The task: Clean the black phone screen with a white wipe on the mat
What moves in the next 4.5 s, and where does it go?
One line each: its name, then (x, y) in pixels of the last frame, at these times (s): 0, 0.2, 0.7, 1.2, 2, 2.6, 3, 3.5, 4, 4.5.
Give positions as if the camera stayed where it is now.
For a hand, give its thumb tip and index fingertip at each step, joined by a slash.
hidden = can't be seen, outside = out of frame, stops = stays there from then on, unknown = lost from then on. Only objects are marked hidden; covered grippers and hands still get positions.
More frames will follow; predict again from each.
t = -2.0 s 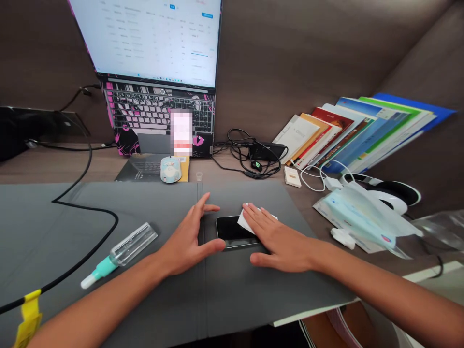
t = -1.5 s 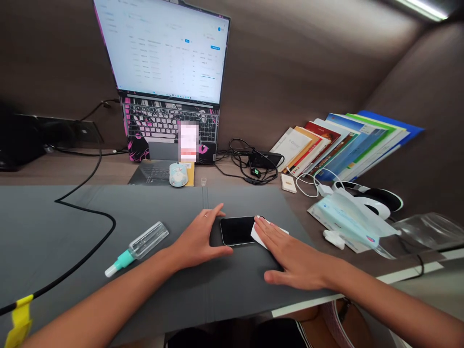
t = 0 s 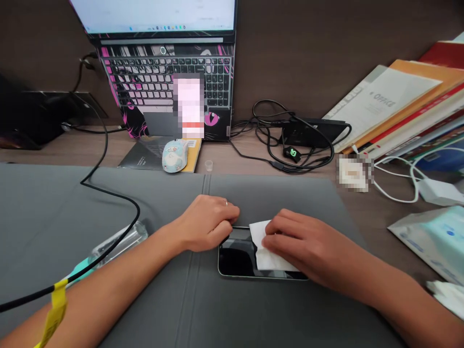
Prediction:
white wipe: (267, 247) (260, 250) (271, 259) (270, 261) (253, 249) (241, 244) (226, 254) (237, 268) (234, 274) (230, 276)
right hand: (276, 240)/(267, 249) (271, 251)/(267, 254) (273, 250)/(282, 267) (272, 253)/(270, 262) (264, 260)/(248, 251) (251, 251)/(238, 249) (235, 285)/(224, 256) (241, 282)/(236, 276) (240, 291)/(230, 279) (236, 291)/(226, 281)

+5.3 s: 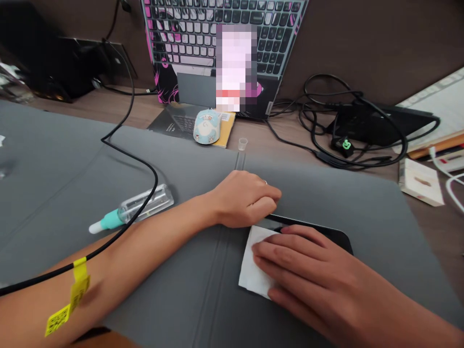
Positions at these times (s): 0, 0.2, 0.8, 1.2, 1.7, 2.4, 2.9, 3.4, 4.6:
white wipe: (257, 265) (270, 268) (257, 265) (275, 270) (277, 273) (279, 249) (267, 245) (296, 240) (355, 261)
left hand: (271, 201)/(260, 213) (270, 202)/(259, 212) (271, 202)/(260, 212) (271, 202)/(259, 211) (270, 202)/(259, 211) (271, 195)/(258, 202) (268, 195)/(256, 202) (268, 196)/(255, 202) (263, 207)/(263, 218)
right hand: (270, 282)/(251, 265) (280, 275)/(265, 276) (270, 289)/(252, 265) (284, 282)/(269, 283) (285, 267)/(270, 271) (290, 236)/(273, 238) (280, 240)/(259, 237) (299, 237)/(296, 249) (363, 265)/(344, 266)

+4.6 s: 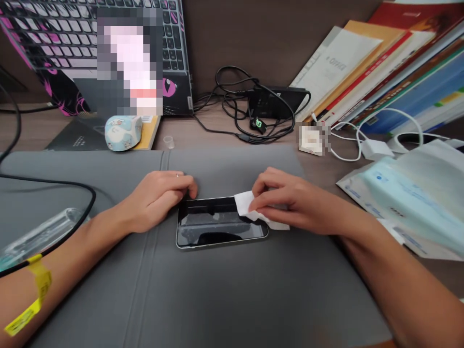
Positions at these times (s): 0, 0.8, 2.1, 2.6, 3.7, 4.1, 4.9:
white wipe: (255, 210) (263, 203) (251, 210) (236, 223) (245, 218) (197, 222) (215, 205)
left hand: (182, 192)/(189, 202) (183, 192)/(189, 202) (184, 195)/(190, 201) (183, 189)/(190, 199) (182, 188)/(186, 198) (181, 187)/(185, 193) (181, 187)/(185, 195)
right hand: (258, 211)/(251, 217) (257, 197)/(254, 203) (246, 208)/(240, 210) (234, 218)/(225, 221) (240, 216)/(236, 218) (185, 213)/(192, 220) (207, 205)/(212, 209)

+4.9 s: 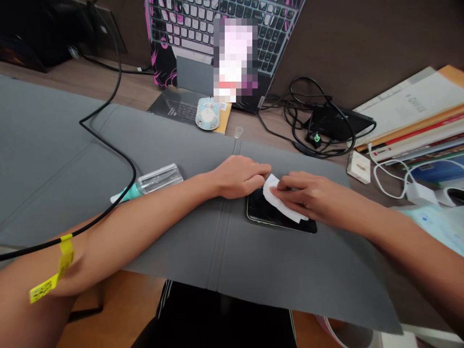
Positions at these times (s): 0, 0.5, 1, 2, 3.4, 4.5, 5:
white wipe: (281, 200) (260, 210) (303, 224) (257, 213) (290, 166) stops
left hand: (260, 179)/(255, 185) (258, 175)/(253, 178) (258, 178)/(251, 181) (258, 176)/(249, 181) (258, 172)/(255, 178) (258, 170)/(254, 175) (257, 168)/(253, 175)
right hand: (280, 199)/(274, 202) (266, 210)/(258, 210) (313, 227)/(292, 217) (272, 216)/(254, 210) (247, 229)/(252, 191) stops

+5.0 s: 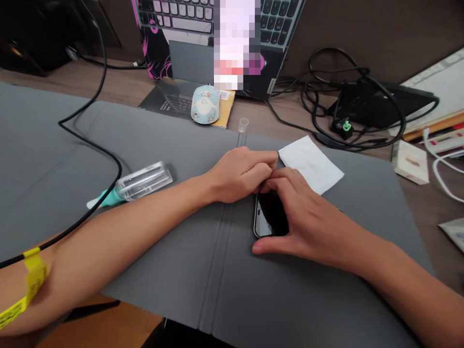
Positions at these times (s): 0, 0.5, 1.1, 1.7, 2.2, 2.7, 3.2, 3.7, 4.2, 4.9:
white wipe: (312, 163) (312, 163) (312, 163) (312, 163) (312, 163) (312, 160) (333, 211) (306, 226) (279, 240) (335, 220)
clear glass screen protector: (278, 217) (281, 215) (293, 214) (430, 167) (343, 161) (290, 150) (292, 159) (293, 158) (296, 157) (292, 160)
left hand: (267, 167)/(262, 177) (265, 164)/(263, 178) (265, 166)/(265, 182) (309, 204)/(306, 136) (301, 192)/(302, 142) (280, 165)/(275, 128) (276, 172)/(281, 140) (282, 167)/(287, 145) (281, 158)/(287, 149) (284, 156)/(289, 154)
right hand: (250, 246)/(258, 193) (253, 246)/(262, 193) (267, 229)/(275, 190) outside (417, 198)/outside (306, 177)/(301, 162) (368, 227)/(337, 218) unknown

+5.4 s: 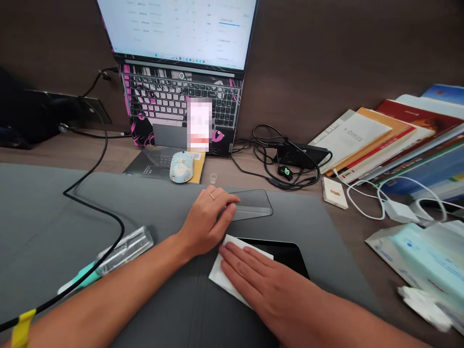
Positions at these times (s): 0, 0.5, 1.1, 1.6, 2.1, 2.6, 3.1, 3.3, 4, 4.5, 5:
white wipe: (233, 268) (239, 254) (238, 283) (241, 274) (271, 255) (290, 260) (311, 238) (310, 242) (304, 240) (309, 262) (264, 260)
left hand: (234, 204)/(240, 205) (230, 205)/(242, 205) (235, 209)/(243, 214) (238, 213)/(246, 206) (243, 237)/(255, 214) (250, 289)/(267, 245) (251, 284)/(268, 246) (251, 286)/(267, 245) (252, 289)/(264, 244) (254, 288)/(262, 248) (229, 223)/(231, 234)
right hand: outside/(220, 265) (247, 338)/(228, 252) (251, 337)/(233, 286) (248, 312)/(235, 275) (272, 256)/(277, 267) (288, 256)/(290, 262) (298, 221)/(300, 225) (296, 227)/(298, 231) (294, 224)/(294, 232) (290, 243)/(294, 250) (247, 239)/(250, 245)

